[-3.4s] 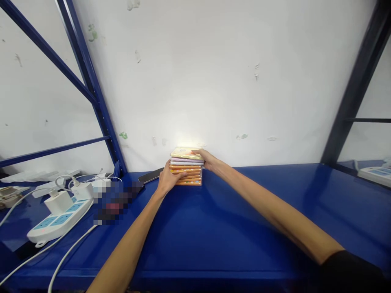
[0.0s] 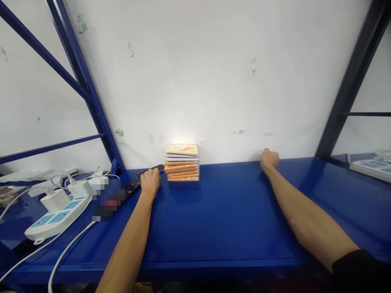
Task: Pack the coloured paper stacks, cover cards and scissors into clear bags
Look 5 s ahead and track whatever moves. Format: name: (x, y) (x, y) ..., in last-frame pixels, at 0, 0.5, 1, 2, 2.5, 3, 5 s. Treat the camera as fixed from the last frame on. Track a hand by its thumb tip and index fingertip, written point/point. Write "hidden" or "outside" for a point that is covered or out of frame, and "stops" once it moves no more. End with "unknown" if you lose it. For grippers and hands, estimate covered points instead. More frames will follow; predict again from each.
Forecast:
yellow paper stack: (181, 151) (181, 151) (181, 151) (181, 151) (181, 152) (192, 149) (221, 179)
yellow and white cover card: (183, 148) (183, 148) (183, 148) (183, 148) (182, 148) (193, 145) hidden
clear plastic bag: (182, 150) (182, 150) (182, 150) (182, 150) (181, 150) (193, 147) (216, 175)

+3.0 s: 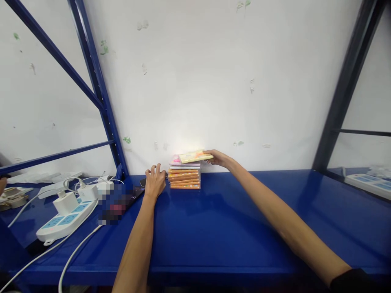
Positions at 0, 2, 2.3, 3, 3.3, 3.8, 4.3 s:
yellow paper stack: (195, 158) (226, 193) (229, 194) (232, 203) (233, 201) (221, 191) (223, 193)
yellow and white cover card: (197, 155) hidden (227, 188) (232, 195) (234, 193) (223, 183) (224, 184)
orange scissors: hidden hidden (235, 190) (238, 193) (237, 190) (225, 178) (227, 177)
clear plastic bag: (196, 156) (220, 187) (225, 187) (230, 193) (232, 191) (257, 187) (250, 165)
left hand: (167, 175)/(166, 168) (211, 203)/(212, 198) (206, 191)/(212, 189) (215, 188)/(216, 191) (215, 187)/(214, 192) (211, 182)/(208, 187) (211, 180)/(208, 186)

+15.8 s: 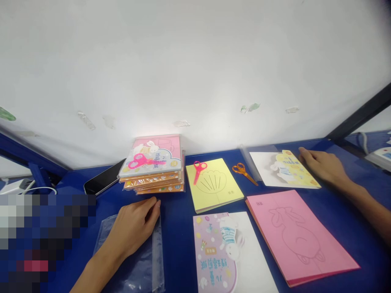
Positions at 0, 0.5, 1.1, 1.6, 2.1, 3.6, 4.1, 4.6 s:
pink paper stack: (298, 235) (298, 235) (298, 235) (298, 235) (298, 235) (315, 261) outside outside
right hand: (300, 151)/(301, 162) (300, 151)/(301, 162) (299, 151)/(300, 162) (300, 151)/(300, 161) (300, 151)/(300, 162) (299, 235)/(285, 210) outside outside

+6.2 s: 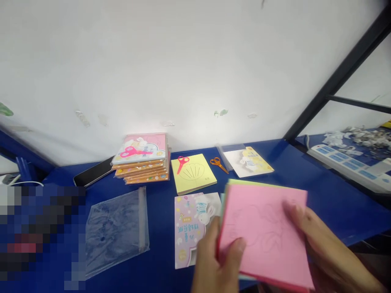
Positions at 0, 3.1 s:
pink paper stack: (266, 234) (192, 255)
purple and white cover card: (195, 226) (226, 253)
left hand: (236, 237)/(220, 216) (186, 254)/(184, 234)
right hand: (279, 200)/(259, 197) (233, 232)/(216, 212)

